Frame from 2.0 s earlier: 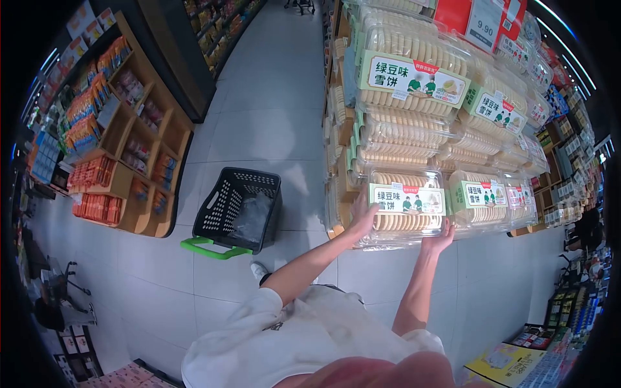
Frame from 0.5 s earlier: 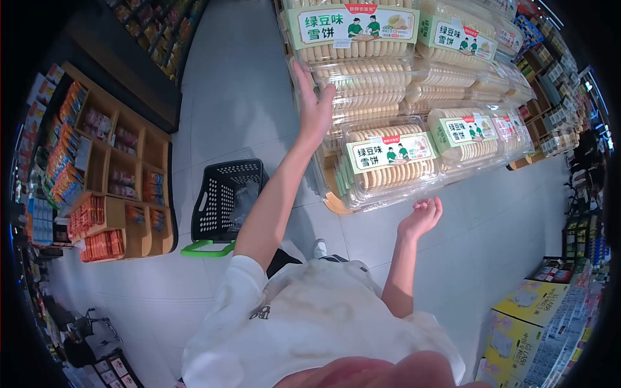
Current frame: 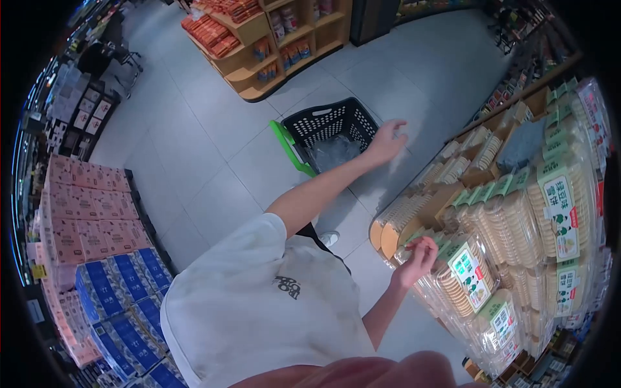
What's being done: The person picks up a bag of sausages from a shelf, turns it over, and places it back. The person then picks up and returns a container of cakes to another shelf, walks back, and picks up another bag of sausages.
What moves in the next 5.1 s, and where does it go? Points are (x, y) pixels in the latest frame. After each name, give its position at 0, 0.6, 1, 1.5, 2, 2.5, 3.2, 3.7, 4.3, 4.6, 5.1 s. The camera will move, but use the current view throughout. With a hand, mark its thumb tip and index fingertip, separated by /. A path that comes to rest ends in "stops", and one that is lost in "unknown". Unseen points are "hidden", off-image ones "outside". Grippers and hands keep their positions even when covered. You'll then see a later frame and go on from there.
black shopping basket with green handle: (328, 138) (336, 143) (337, 140) (334, 123) (305, 123) (264, 139) (211, 139) (196, 132) (186, 112) (183, 103) (181, 91)
left hand: (406, 138)/(403, 123) (292, 139)/(289, 137) (292, 138)/(293, 134) (329, 147)/(332, 137) (350, 124)/(344, 112) (297, 115)/(290, 108) (208, 141)/(203, 136) (178, 126)/(179, 129) (162, 113)/(163, 115) (161, 103)/(161, 104) (160, 89)/(159, 90)
right hand: (423, 244)/(423, 238) (290, 178)/(300, 165) (300, 164)/(305, 158) (364, 148)/(365, 140) (352, 92)/(360, 85) (284, 85)/(291, 77) (211, 114)/(216, 113) (186, 120)/(191, 119) (169, 108)/(173, 109) (160, 98)/(165, 99) (160, 81)/(163, 84)

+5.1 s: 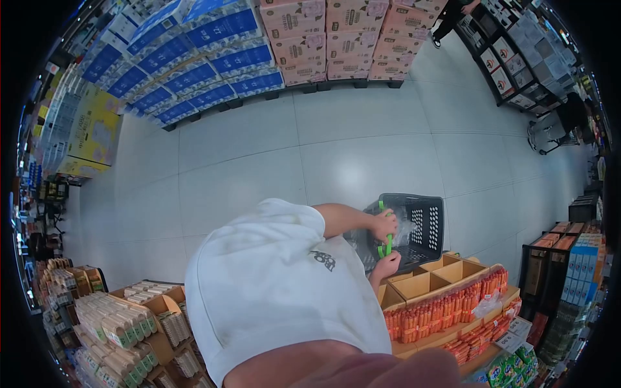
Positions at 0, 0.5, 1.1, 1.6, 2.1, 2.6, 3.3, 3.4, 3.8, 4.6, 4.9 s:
black shopping basket with green handle: (411, 230) (438, 227) (460, 216) (477, 218) (492, 219) (504, 211) (523, 215) (525, 217) (534, 219) (543, 240) (542, 254)
left hand: (384, 245)/(388, 240) (418, 245)/(422, 239) (444, 236)/(446, 230) (463, 230)/(463, 225) (480, 228)/(480, 223) (494, 221)/(495, 224) (519, 216)/(514, 213) (522, 216)/(517, 213) (533, 216)/(530, 214) (546, 226)/(544, 225) (547, 238)/(545, 236)
right hand: (396, 253)/(391, 252) (427, 250)/(422, 251) (454, 238)/(449, 240) (469, 232)/(465, 235) (487, 228)/(482, 231) (503, 230)/(498, 231) (519, 224)/(514, 225) (519, 225)/(515, 226) (527, 226)/(522, 227) (539, 232)/(534, 232) (542, 241)/(540, 240)

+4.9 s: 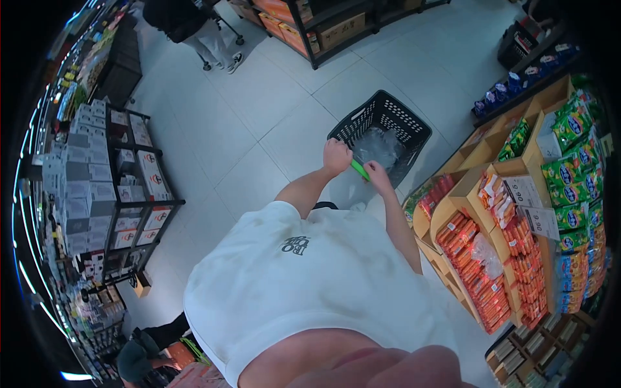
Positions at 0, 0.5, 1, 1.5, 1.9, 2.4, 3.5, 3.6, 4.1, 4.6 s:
black shopping basket with green handle: (380, 141) (403, 122) (423, 111) (433, 102) (434, 99) (435, 94) stops
green bag of corn sausages: hidden hidden hidden hidden hidden (562, 128) (542, 114) (534, 110) (518, 97) (508, 99)
left hand: (348, 151)/(345, 152) (378, 111)/(375, 113) (408, 106)/(406, 97) (427, 95)/(420, 89) (432, 87)/(425, 84) (557, 124)/(554, 120) (526, 99)/(525, 99) (520, 99)/(522, 100) (514, 92)/(514, 97) (503, 98)/(502, 102)
right hand: (364, 165)/(361, 166) (397, 151)/(403, 146) (421, 133)/(423, 135) (449, 161)/(446, 160) (491, 154)/(488, 148) (540, 142)/(532, 133) (532, 107)/(539, 119) (526, 107)/(533, 117) (511, 97)/(516, 109) (504, 97)/(508, 105)

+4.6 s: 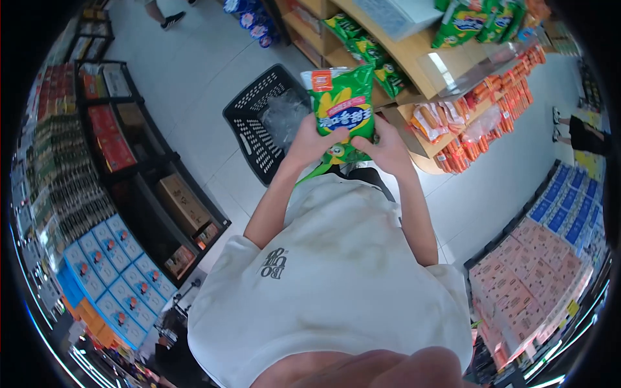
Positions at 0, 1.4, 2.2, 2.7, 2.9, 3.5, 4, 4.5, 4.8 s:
green bag of corn sausages: (343, 113) (305, 144) (342, 170) (352, 178) (357, 167) (361, 184) (380, 185) (333, 217) (296, 273)
left hand: (347, 131)/(342, 116) (294, 150)/(299, 134) (358, 186)/(317, 157) (335, 194)/(349, 165) (362, 192)/(348, 174) (366, 208)/(351, 195) (381, 225)/(359, 205) (350, 255)/(332, 239) (323, 291)/(310, 284)
right hand: (352, 141)/(356, 116) (336, 162)/(334, 142) (353, 195)/(341, 164) (370, 190)/(358, 175) (373, 187)/(366, 165) (375, 209)/(363, 178) (384, 211)/(374, 179) (356, 246)/(342, 210) (332, 288)/(318, 277)

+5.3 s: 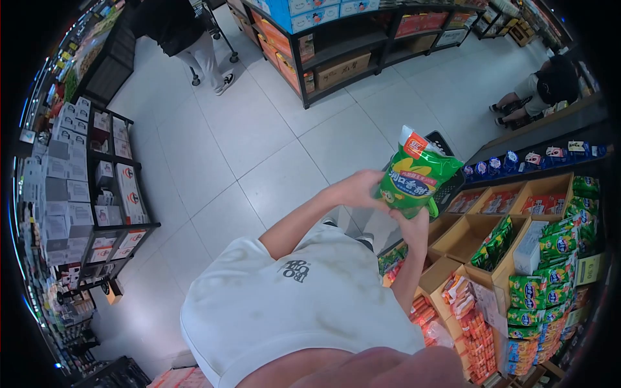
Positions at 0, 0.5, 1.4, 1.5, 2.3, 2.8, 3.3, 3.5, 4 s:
black shopping basket with green handle: (439, 155) (439, 155) (439, 155) (439, 155) (439, 155) (440, 178) (426, 188) (420, 192) (401, 205)
green bag of corn sausages: (414, 175) (436, 183) (495, 230) (494, 222) (486, 215) (477, 250) (468, 265) (456, 269) (418, 285)
left hand: (386, 210)/(395, 184) (410, 213)/(418, 191) (477, 227)/(485, 219) (478, 219)/(487, 213) (469, 196)/(474, 189) (437, 215)/(429, 207) (416, 224)/(410, 217) (406, 229)/(402, 221) (376, 249)/(371, 240)
right hand: (390, 211)/(398, 198) (412, 214)/(422, 202) (497, 240)/(511, 227) (497, 229)/(507, 218) (489, 226)/(490, 226) (479, 259)/(479, 259) (468, 274)/(472, 272) (453, 277)/(459, 276) (412, 294)/(420, 292)

